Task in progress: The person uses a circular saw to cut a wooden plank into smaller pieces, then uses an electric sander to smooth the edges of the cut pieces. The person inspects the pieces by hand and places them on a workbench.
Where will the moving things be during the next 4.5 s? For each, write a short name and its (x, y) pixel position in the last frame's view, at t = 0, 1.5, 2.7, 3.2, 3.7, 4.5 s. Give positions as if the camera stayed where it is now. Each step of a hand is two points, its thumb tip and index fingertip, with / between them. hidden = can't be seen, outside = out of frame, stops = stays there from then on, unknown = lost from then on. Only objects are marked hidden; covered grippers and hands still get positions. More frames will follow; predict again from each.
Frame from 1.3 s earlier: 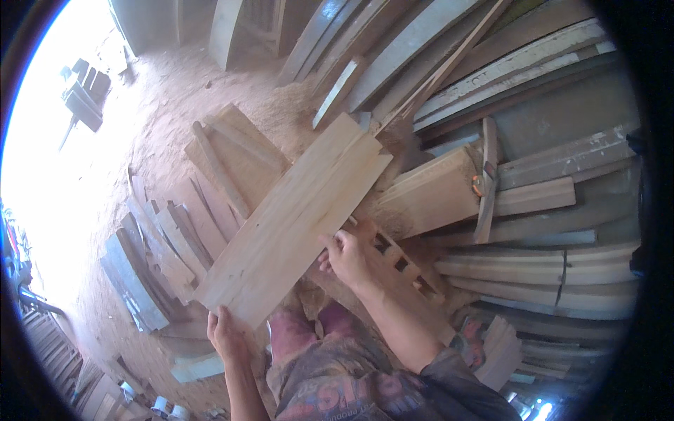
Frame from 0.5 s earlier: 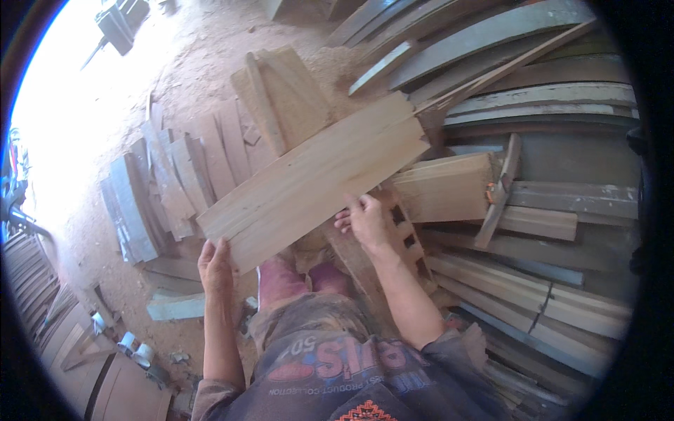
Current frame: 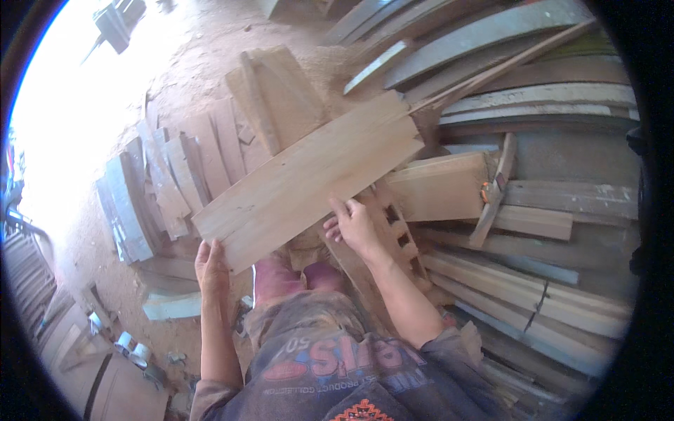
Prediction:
light wooden plank with notched end: (319, 196) (324, 198) (415, 346) (422, 348) (422, 330) (425, 338)
left hand: (217, 241)/(218, 234) (253, 271)/(253, 253) (425, 353)/(418, 330) (441, 350)/(429, 332) (448, 336)/(431, 312) (454, 343)/(432, 315)
right hand: (335, 197)/(332, 209) (336, 212)/(333, 218) (397, 325)/(393, 310) (393, 322)/(388, 310) stops

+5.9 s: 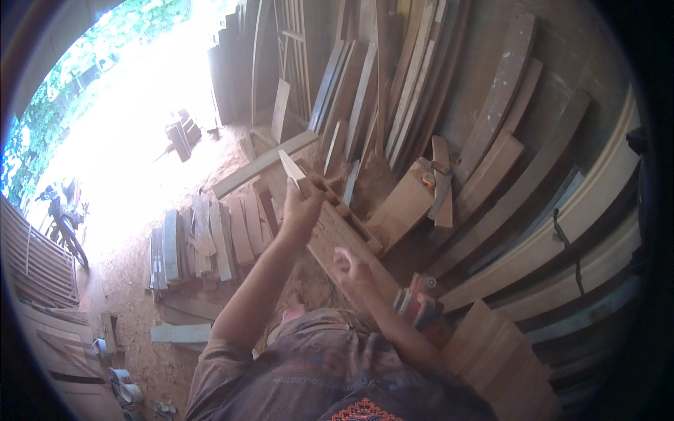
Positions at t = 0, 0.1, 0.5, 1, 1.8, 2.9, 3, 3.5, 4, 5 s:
light wooden plank with notched end: (294, 173) (307, 187) (358, 204) (318, 200) (288, 182) (292, 181) (294, 179) (298, 187) (309, 220) (312, 214)
red electric hand planer: (418, 302) (418, 302) (418, 302) (418, 302) (418, 302) (418, 302) (418, 302) (418, 302) (414, 310) (340, 263)
left hand: (327, 195)/(313, 178) (343, 207)/(321, 190) (334, 247)/(299, 201) (299, 271)/(293, 266) (312, 213)/(301, 198) (317, 210)/(302, 189) (321, 209)/(307, 186) (333, 219)/(310, 194) (348, 280)/(320, 256) (354, 283)/(338, 261)
right hand: (330, 261)/(337, 248) (325, 243)/(334, 223) (372, 217)/(380, 206) (322, 221)/(326, 208) (303, 203)/(288, 196) (305, 202)/(292, 199) (308, 202)/(295, 199) (315, 212)/(305, 205) (429, 302)/(438, 299) (359, 272)/(361, 292)

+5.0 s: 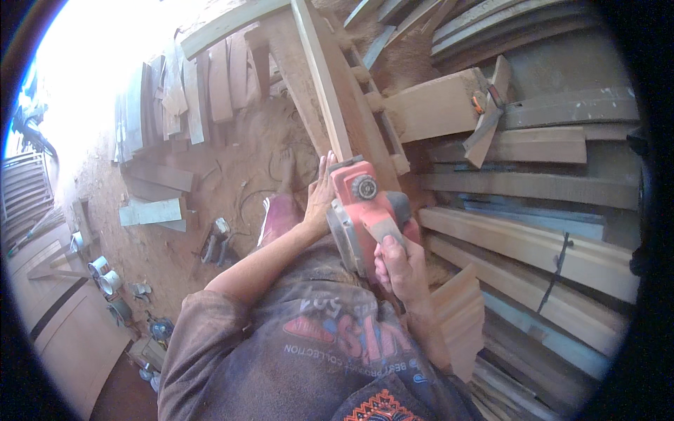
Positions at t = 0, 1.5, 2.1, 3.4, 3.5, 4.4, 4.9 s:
light wooden plank with notched end: (326, 89) (320, 77) (337, 111) (350, 86) (348, 85) (315, 99) (320, 105)
red electric hand planer: (366, 216) (328, 83) (301, 9) (395, 248) (396, 245) (407, 244) hidden
left hand: (359, 201)/(346, 163) (352, 201)/(338, 165) (357, 192)/(330, 141) (317, 88)/(297, 83) (316, 88)/(296, 81) (269, 161)/(264, 164) (238, 142)/(240, 131)
right hand: (387, 235)/(378, 255) (351, 71)/(348, 109) outside/(303, 5) (398, 263)/(390, 271) (397, 262)/(389, 270) (413, 253)/(423, 266) (356, 96)/(344, 113)

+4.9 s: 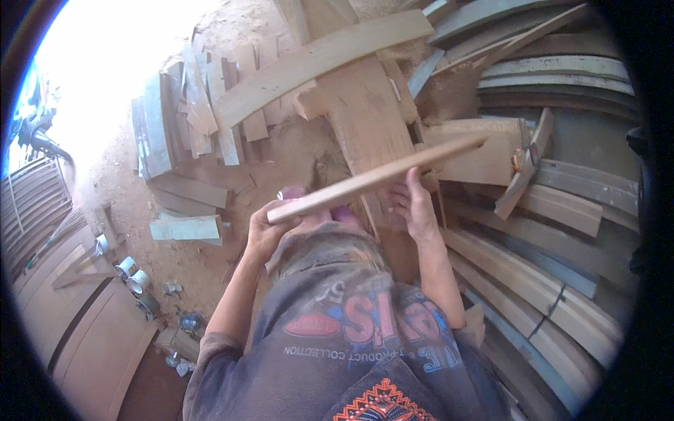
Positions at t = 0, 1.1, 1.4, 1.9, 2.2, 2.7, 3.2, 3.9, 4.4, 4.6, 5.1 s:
light wooden plank with notched end: (379, 179) (344, 95) (346, 95) (343, 96) stops
left hand: (298, 215)/(298, 200) (242, 133)/(246, 129) (230, 131)/(238, 129) (232, 133)/(239, 132) (231, 137)/(238, 135) (234, 138)/(243, 136) (236, 139)/(244, 137) (229, 132)/(234, 131) stops
right hand: (414, 173)/(397, 177) (350, 105)/(351, 117) (350, 104)/(351, 117) (350, 107)/(351, 119) (348, 110)/(350, 122) (352, 109)/(353, 120) (355, 108)/(357, 122) (348, 112)/(348, 126) (347, 112)/(348, 125) (350, 112)/(351, 125) (354, 111)/(352, 121)

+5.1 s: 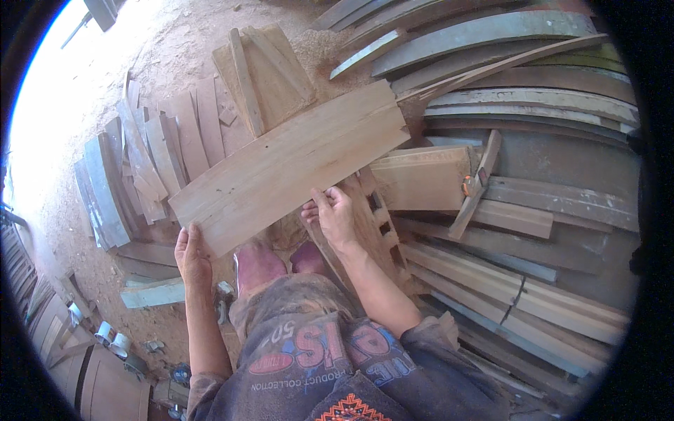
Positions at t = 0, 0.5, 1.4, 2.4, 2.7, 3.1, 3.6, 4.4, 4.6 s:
light wooden plank with notched end: (301, 182) (291, 184) (310, 206) stops
light wooden plank with small knots: (280, 148) (280, 148) (275, 155) (382, 311) (375, 314) (389, 353) (404, 361) (409, 343) (411, 345)
left hand: (193, 226)/(196, 221) (196, 223)/(200, 216) (173, 194)/(183, 194) (386, 376)/(393, 354) (385, 369)/(384, 352) (397, 375)/(393, 361) (416, 378)/(413, 362) (431, 364)/(426, 350) (433, 365)/(428, 351)
right hand: (313, 188)/(312, 197) (317, 186)/(317, 195) (345, 147)/(341, 114) (398, 319)/(393, 315) (385, 321)/(379, 313) (400, 341)/(392, 330) (397, 329)/(392, 321) stops

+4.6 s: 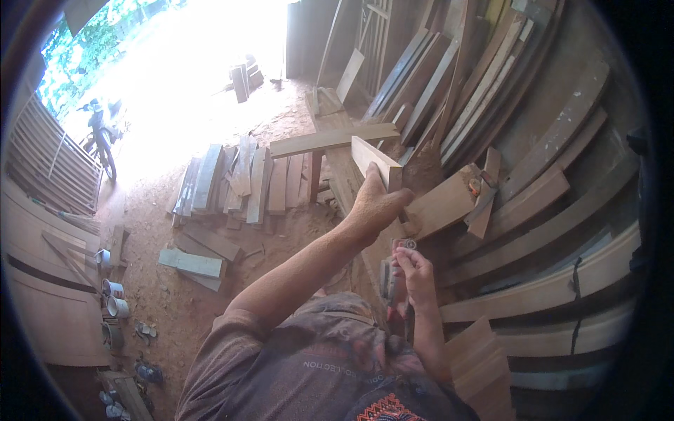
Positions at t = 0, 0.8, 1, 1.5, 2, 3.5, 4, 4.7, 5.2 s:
light wooden plank with small knots: (376, 162) (370, 162) (371, 164) (368, 191) (371, 172) (372, 154) (372, 155) (372, 179) (378, 170)
left hand: (409, 192)/(396, 172) (395, 198)/(385, 172) (395, 205)/(384, 175) (390, 244)/(371, 203) (397, 216)/(379, 181) (398, 188)/(388, 167) (400, 185)/(388, 169) (397, 229)/(381, 193) (348, 245)/(334, 206)
right hand: (399, 254)/(395, 250) (394, 254)/(391, 251) (393, 254)/(391, 251) (384, 211)/(369, 211) (378, 200)/(371, 191) (382, 204)/(377, 192) (381, 202)/(375, 193) (396, 191)/(376, 196) (390, 213)/(395, 192)

